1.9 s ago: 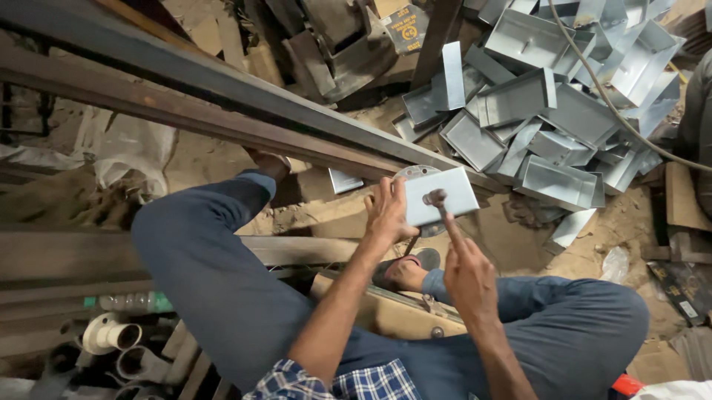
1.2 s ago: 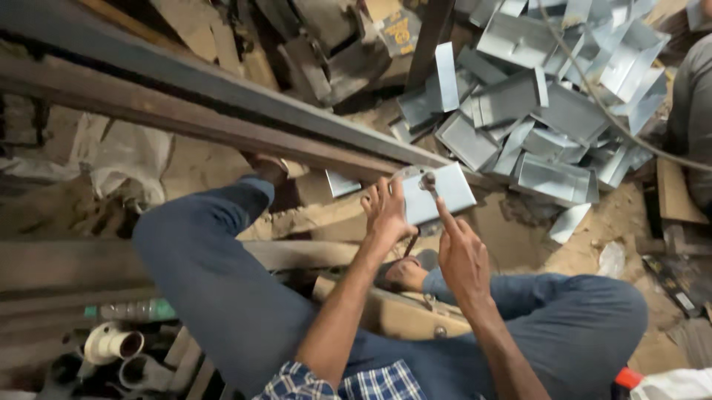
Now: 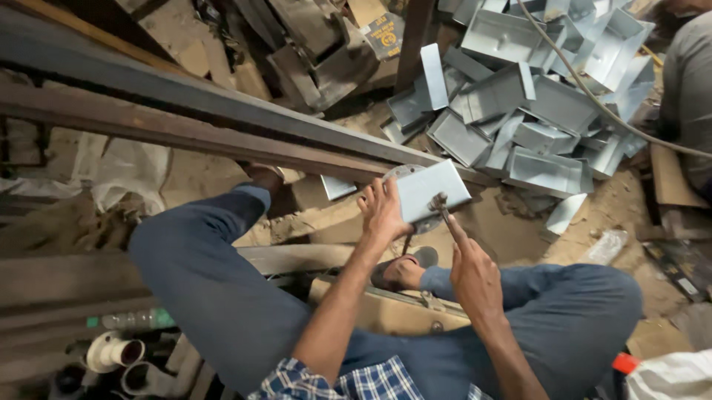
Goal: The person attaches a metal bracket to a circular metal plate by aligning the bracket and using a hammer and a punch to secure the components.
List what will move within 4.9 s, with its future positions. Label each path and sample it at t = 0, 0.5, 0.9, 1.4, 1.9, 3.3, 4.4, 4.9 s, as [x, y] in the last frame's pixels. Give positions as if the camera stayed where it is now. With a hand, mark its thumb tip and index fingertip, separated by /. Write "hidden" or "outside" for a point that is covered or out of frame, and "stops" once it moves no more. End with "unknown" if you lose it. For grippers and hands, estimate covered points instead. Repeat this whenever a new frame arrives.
ball-peen hammer: [451, 221] [474, 218] [485, 216] [486, 209] [494, 207] [520, 206] [543, 212] [564, 224]
left hand: [407, 230]/[391, 180] [434, 231]/[418, 165] [425, 226]/[421, 175] [424, 221]/[422, 179] [425, 217]/[413, 186] [423, 217]/[406, 180] [420, 216]/[403, 177] [414, 213]/[399, 175]
right hand: [456, 255]/[453, 219] [477, 240]/[481, 212] [483, 240]/[489, 212] [487, 234]/[493, 205] [491, 234]/[509, 200] [505, 219]/[506, 218] [508, 230]/[512, 221] [514, 232]/[508, 232]

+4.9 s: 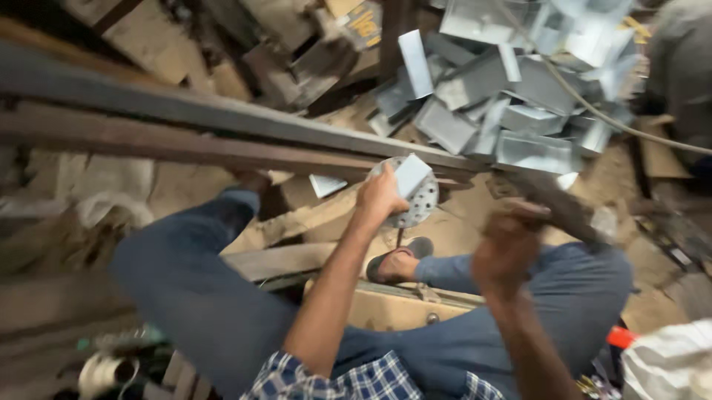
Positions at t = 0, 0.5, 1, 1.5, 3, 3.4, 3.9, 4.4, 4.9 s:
galvanized sheet-metal box: [400, 183] [400, 184] [401, 186] [402, 187] [401, 193] [411, 187] [408, 191] [408, 183] [402, 200]
ball-peen hammer: [545, 211] [467, 193] [444, 198] [452, 192] [475, 214] [480, 216] [421, 180] [423, 176] [480, 213]
left hand: [402, 206]/[385, 169] [400, 211]/[384, 169] [405, 212]/[389, 173] [406, 212]/[389, 171] [407, 206]/[391, 169] [418, 206]/[388, 173] [419, 209]/[384, 169] [416, 206]/[385, 165] [413, 218]/[387, 172]
right hand: [495, 222]/[490, 222] [465, 216]/[473, 209] [456, 219]/[464, 202] [451, 220]/[462, 212] [471, 247]/[476, 232] [483, 244]/[479, 243] [428, 217]/[435, 212] [427, 213]/[436, 209] [480, 237]/[478, 239]

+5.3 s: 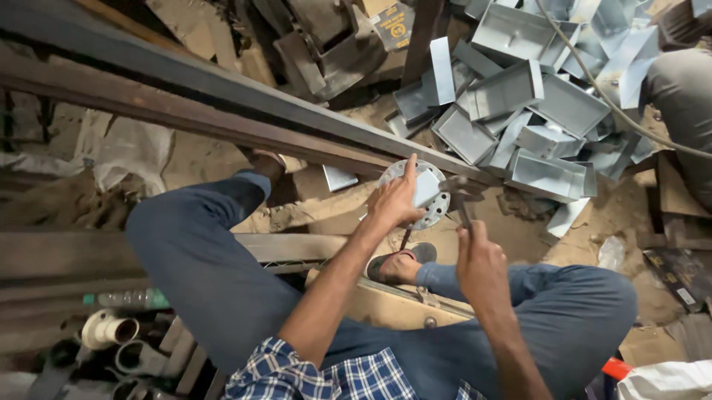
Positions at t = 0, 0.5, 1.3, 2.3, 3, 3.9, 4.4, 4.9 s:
galvanized sheet-metal box: [412, 193] [414, 192] [418, 189] [404, 194] [403, 198] [404, 201] [402, 210] [407, 203]
ball-peen hammer: [463, 209] [460, 203] [446, 209] [446, 207] [446, 213] [451, 211] [446, 219] [464, 204]
left hand: [421, 212]/[406, 149] [421, 212]/[414, 151] [423, 209]/[452, 150] [423, 201]/[448, 156] [421, 206]/[447, 162] [427, 204]/[449, 162] [423, 212]/[446, 169] [417, 226]/[393, 164]
right hand: [464, 229]/[465, 230] [463, 226]/[472, 228] [442, 238]/[467, 217] [366, 197]/[370, 171] [368, 200]/[372, 178] [497, 236]/[507, 220] [437, 226]/[453, 214] [456, 217]/[463, 212]

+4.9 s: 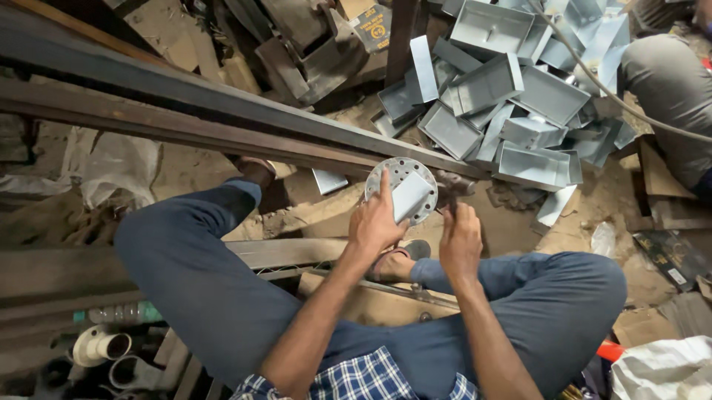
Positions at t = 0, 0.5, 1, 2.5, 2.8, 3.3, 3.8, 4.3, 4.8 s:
ball-peen hammer: [454, 200] [464, 200] [443, 197] [445, 198] [514, 185] [510, 173] [466, 170] [438, 203] [437, 206]
left hand: [409, 225]/[382, 165] [408, 219]/[379, 172] [408, 222]/[382, 174] [401, 227]/[381, 183] [400, 223]/[382, 184] [403, 225]/[384, 186] [404, 225]/[387, 187] [415, 225]/[386, 161] [378, 374]/[385, 359]
right hand: [447, 213]/[454, 208] [462, 216]/[462, 213] [453, 207]/[463, 201] [443, 218]/[454, 202] [497, 209]/[497, 214] [494, 198]/[495, 205] [457, 192]/[466, 187] [437, 219]/[443, 222] [437, 224]/[442, 217]

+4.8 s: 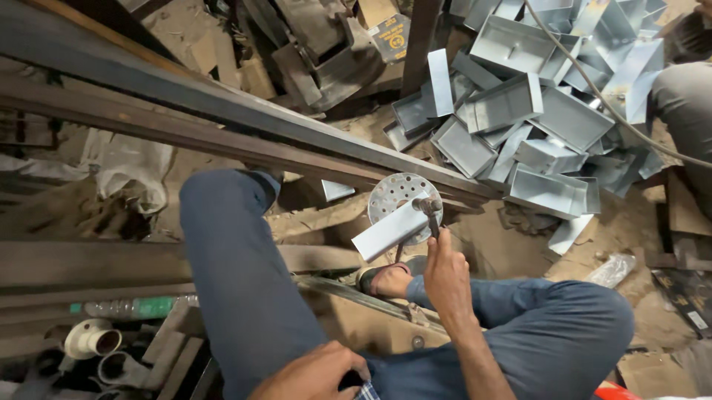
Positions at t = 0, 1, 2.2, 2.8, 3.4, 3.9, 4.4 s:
galvanized sheet-metal box: [393, 229] [393, 229] [393, 229] [392, 227] [401, 223] [393, 213] [390, 216]
ball-peen hammer: [433, 223] [435, 224] [435, 224] [434, 222] [443, 214] [440, 217] [448, 215]
left hand: [355, 391]/[364, 376] [369, 388]/[373, 373] [378, 360]/[380, 350] [405, 255]/[381, 178] [401, 248]/[376, 186] [400, 230]/[372, 182] [395, 249]/[378, 185]
right hand: [430, 242]/[437, 235] [433, 245]/[441, 237] [434, 243]/[440, 240] [432, 239]/[437, 242] [443, 228]/[452, 212] [440, 229]/[452, 211] [446, 226]/[447, 228]

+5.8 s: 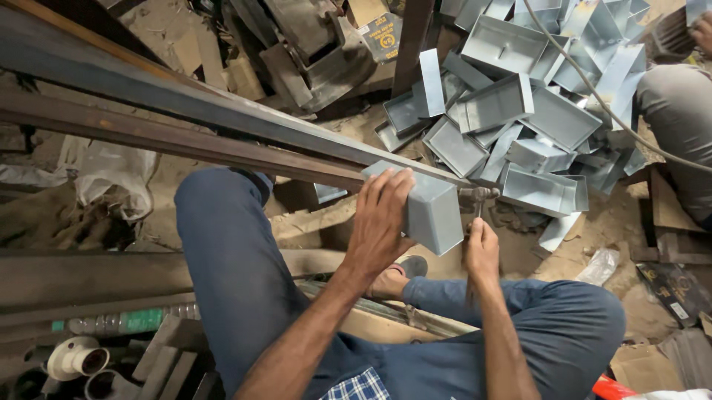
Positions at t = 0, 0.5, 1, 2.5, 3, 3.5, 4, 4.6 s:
galvanized sheet-metal box: [414, 206] [410, 203] [394, 215] [399, 235] [404, 211] [410, 214] [421, 211] [419, 215]
ball-peen hammer: [478, 213] [476, 211] [486, 207] [481, 208] [484, 212] [488, 208] [500, 202] [519, 213]
left hand: [419, 235]/[410, 177] [411, 235]/[416, 180] [395, 223]/[407, 184] [398, 246]/[411, 209] [409, 219]/[423, 192] [415, 235]/[425, 190] [419, 235]/[406, 191] [419, 235]/[402, 196]
right hand: [478, 217]/[468, 230] [480, 217]/[465, 231] [492, 211]/[479, 228] [489, 212]/[474, 232] [493, 214]/[473, 228] [493, 216]/[477, 227] [499, 215]/[498, 222] [512, 238]/[511, 242]

